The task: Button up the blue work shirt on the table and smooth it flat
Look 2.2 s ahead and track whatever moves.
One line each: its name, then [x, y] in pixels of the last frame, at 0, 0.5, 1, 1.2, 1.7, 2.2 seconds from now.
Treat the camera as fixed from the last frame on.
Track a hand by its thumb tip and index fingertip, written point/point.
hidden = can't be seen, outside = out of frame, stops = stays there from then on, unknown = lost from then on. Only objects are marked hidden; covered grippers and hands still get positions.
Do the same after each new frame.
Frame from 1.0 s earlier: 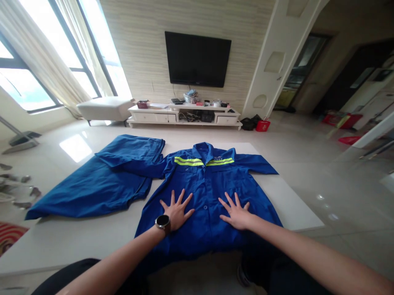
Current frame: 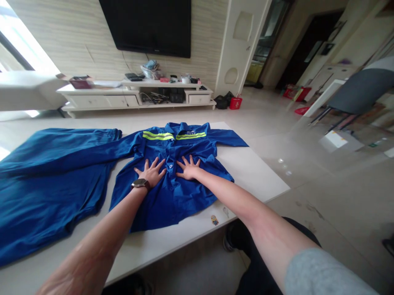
blue work shirt with reflective stripes: [172, 172] [171, 174] [173, 177] [174, 183] [170, 193] [167, 198]
left hand: [166, 168]/[165, 159] [159, 172]/[158, 163] [158, 182]/[156, 168] [173, 250]/[174, 212] [156, 241]/[160, 241] outside
right hand: [174, 174]/[176, 161] [173, 174]/[176, 161] [178, 180]/[180, 166] [180, 231]/[178, 204] [225, 188]/[220, 185] [279, 240]/[281, 218]

